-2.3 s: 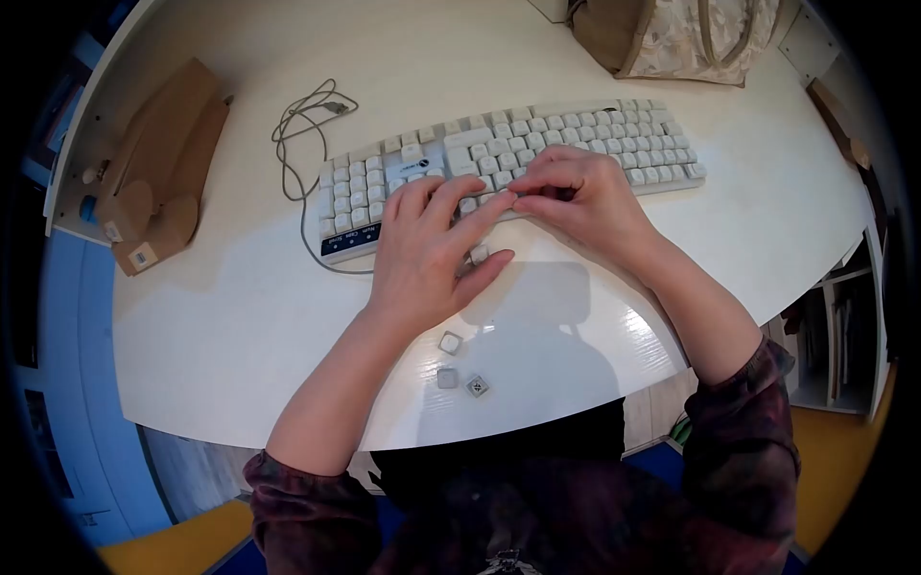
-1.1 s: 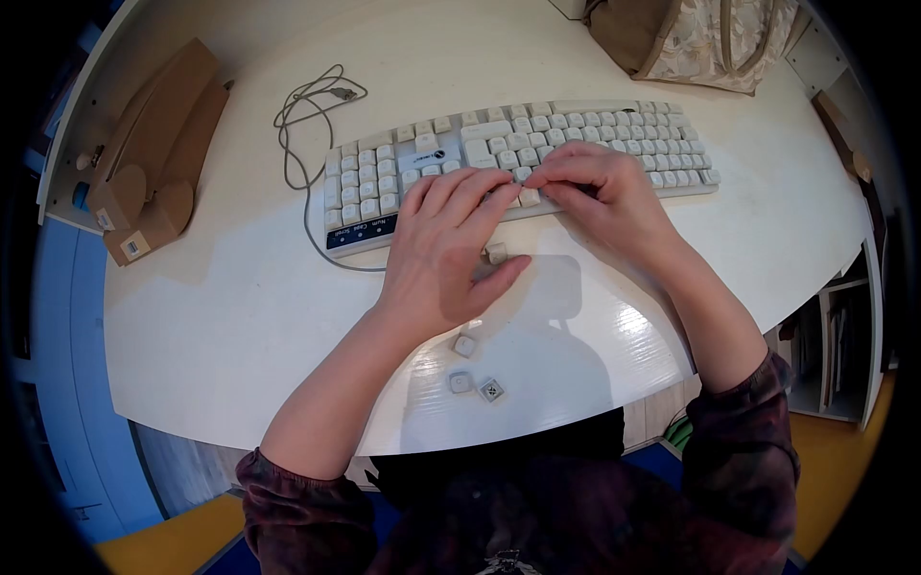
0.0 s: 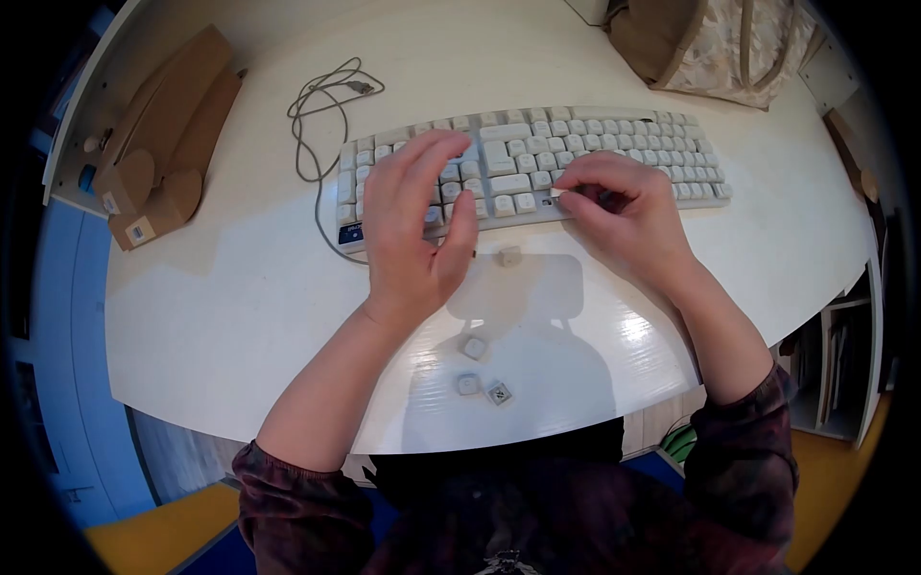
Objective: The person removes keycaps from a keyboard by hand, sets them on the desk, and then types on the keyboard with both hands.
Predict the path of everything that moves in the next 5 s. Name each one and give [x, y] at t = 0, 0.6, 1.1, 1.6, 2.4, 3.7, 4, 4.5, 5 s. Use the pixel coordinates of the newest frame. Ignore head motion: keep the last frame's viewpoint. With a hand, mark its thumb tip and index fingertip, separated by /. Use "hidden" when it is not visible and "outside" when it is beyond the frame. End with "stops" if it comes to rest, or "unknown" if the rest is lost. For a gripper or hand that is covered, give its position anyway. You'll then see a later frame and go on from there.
left hand: [459, 195]/[464, 143] [523, 258]/[536, 194] [524, 255]/[538, 193] [520, 245]/[535, 194] [512, 241]/[539, 197] [516, 250]/[541, 195] [515, 250]/[542, 197] [514, 246]/[541, 197] [511, 241]/[542, 195]

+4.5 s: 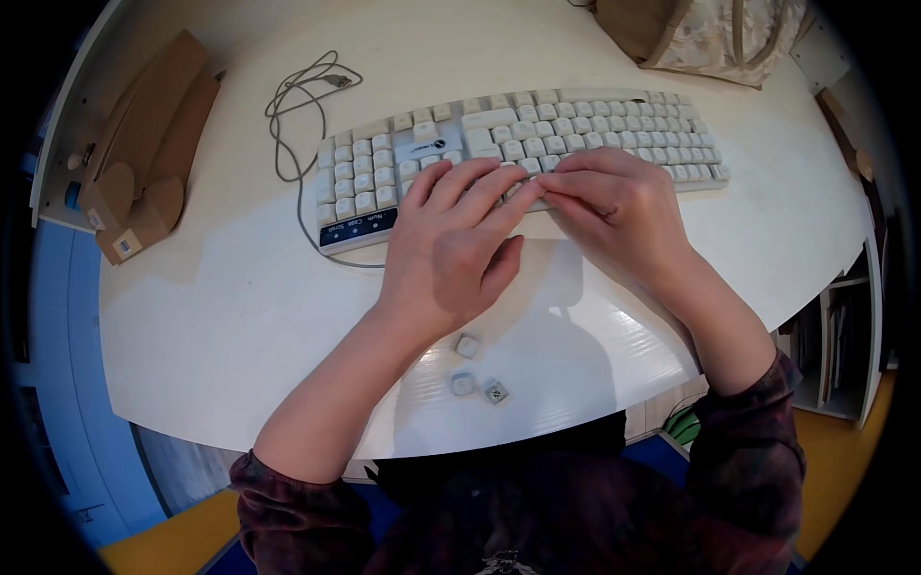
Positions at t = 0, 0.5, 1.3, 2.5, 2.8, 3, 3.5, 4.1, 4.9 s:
left hand: [504, 238]/[530, 185] [500, 233]/[531, 183] [502, 232]/[528, 182] [496, 215]/[526, 181] [494, 213]/[530, 183] [494, 214]/[530, 183] [502, 211]/[530, 180] [502, 221]/[533, 177] [499, 220]/[528, 180]

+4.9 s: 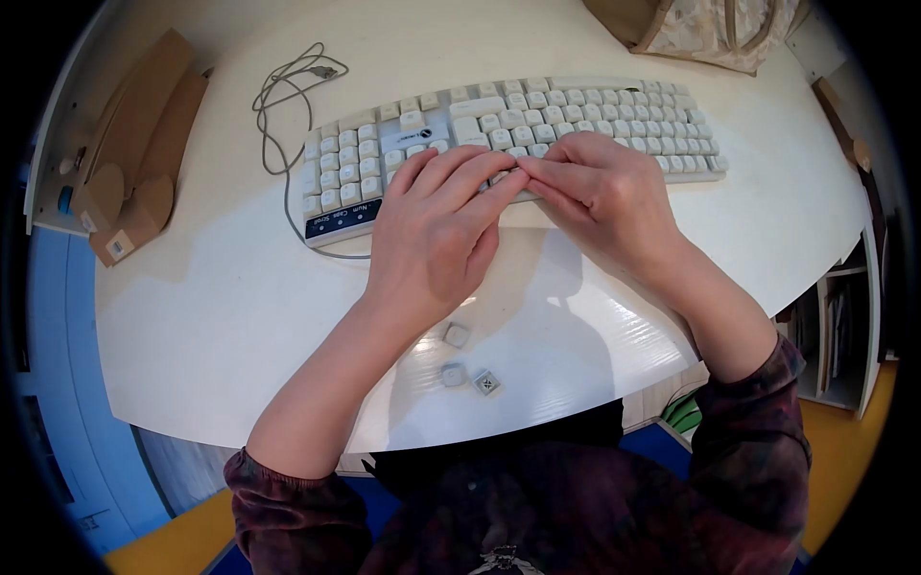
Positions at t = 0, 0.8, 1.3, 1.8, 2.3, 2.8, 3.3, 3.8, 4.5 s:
white keycap: hidden [507, 238] [504, 257] [497, 260] stops
white keycap: hidden [437, 229] [462, 222] [485, 215] [508, 211] [509, 206] [506, 206] [528, 166] [509, 171]
left hand: [485, 215]/[513, 174] [440, 227]/[432, 210] [464, 245]/[449, 226] [478, 232]/[464, 218] [487, 238]/[490, 201] [480, 231]/[485, 199] [481, 227]/[481, 209] [472, 224]/[487, 183] [478, 230]/[490, 181]
right hand: [534, 183]/[528, 170] [525, 252]/[520, 233] [518, 259]/[514, 246] [523, 230]/[509, 209] [518, 228]/[505, 195] [520, 221]/[510, 191] [512, 226]/[501, 187] [540, 176]/[527, 152] [531, 179]/[526, 163]

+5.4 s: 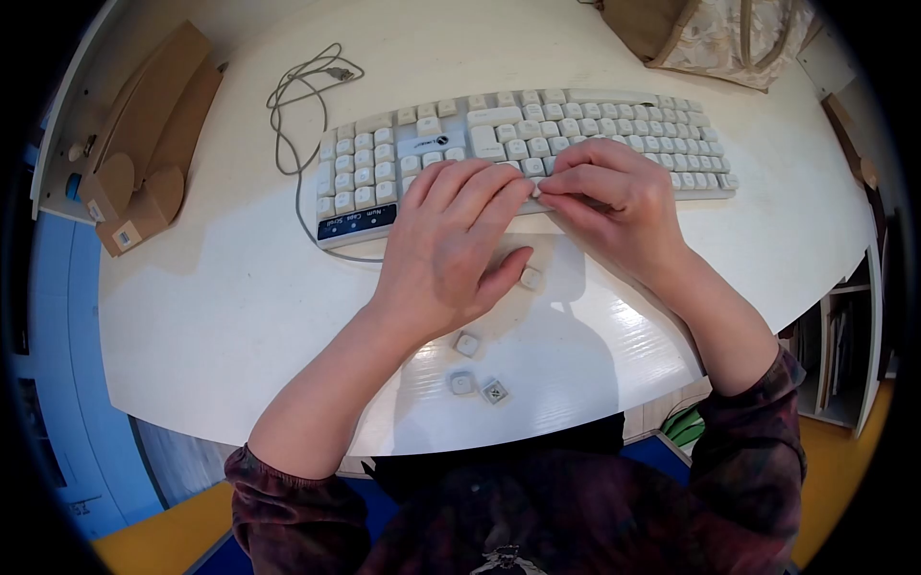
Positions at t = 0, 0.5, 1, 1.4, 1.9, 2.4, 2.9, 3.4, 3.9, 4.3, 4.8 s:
white keycap: hidden hidden hidden [438, 243] [515, 224] [530, 231] [529, 237] [561, 188] [556, 194] stops
left hand: [513, 252]/[528, 183] [517, 250]/[529, 189] [459, 201]/[463, 172] [427, 252]/[444, 230] [494, 244]/[500, 211] [494, 243]/[514, 210] [491, 238]/[511, 199] [493, 232]/[525, 196] [504, 236]/[543, 193] [505, 236]/[552, 191] [507, 235]/[550, 197]
right hand: [549, 197]/[551, 187] [554, 202]/[556, 194] [550, 208]/[551, 195] [549, 208]/[545, 185] [532, 256]/[528, 215] [532, 253]/[528, 217] [537, 248]/[527, 217] [569, 201]/[565, 177] [558, 206]/[558, 187] [559, 205]/[560, 186] [574, 222]/[572, 207]

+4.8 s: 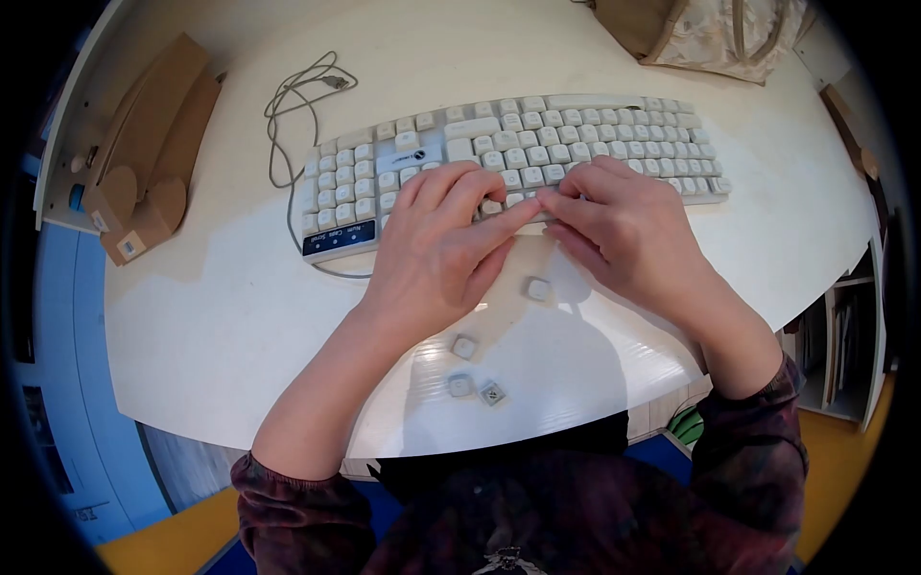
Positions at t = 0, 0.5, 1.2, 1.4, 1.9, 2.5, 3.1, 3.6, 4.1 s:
white keycap: [463, 346] [463, 346] [485, 337] [525, 239] [526, 226] [543, 218] [566, 191] stops
left hand: [493, 241]/[534, 202] [489, 234]/[528, 205] [491, 234]/[524, 191] [490, 228]/[502, 196] [512, 242]/[503, 224] [500, 261]/[508, 239] [529, 281]/[553, 212] [558, 268]/[560, 189] [542, 253]/[559, 190]
right hand: [560, 226]/[558, 211] [551, 290]/[544, 263] [506, 338]/[493, 324] [534, 260]/[529, 223] [534, 245]/[527, 214] [548, 237]/[538, 199] [571, 203]/[571, 182] [573, 203]/[573, 183] [576, 202]/[578, 187]

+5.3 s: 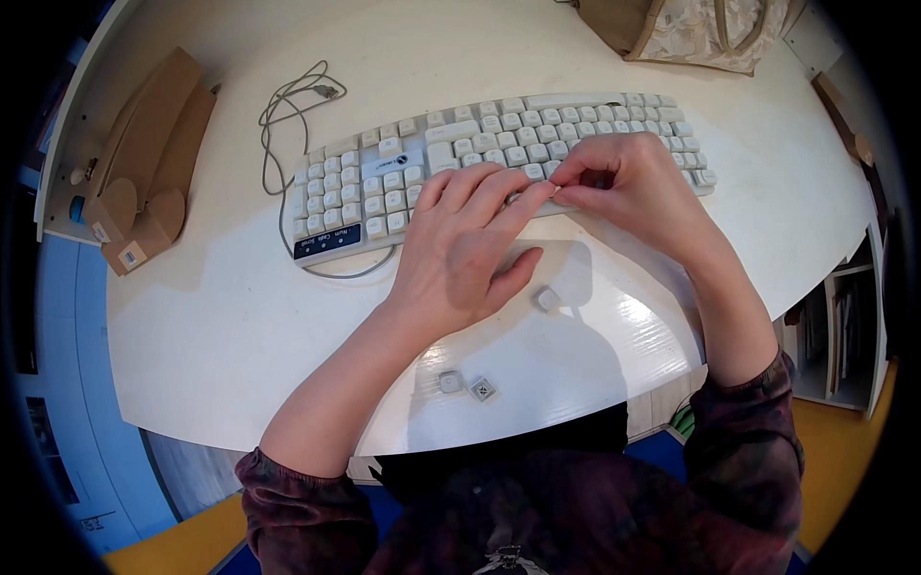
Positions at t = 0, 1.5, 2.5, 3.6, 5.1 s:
white keycap: [482, 388] [482, 388] [482, 388] [530, 229] [550, 163]
left hand: [528, 252]/[543, 186] [522, 250]/[546, 183] [518, 246]/[541, 190] [515, 249]/[526, 187] [509, 232]/[529, 167]
right hand: [563, 192]/[563, 180] [568, 196]/[575, 191] [536, 266]/[540, 247] [534, 219]/[535, 236] [557, 181]/[560, 149]

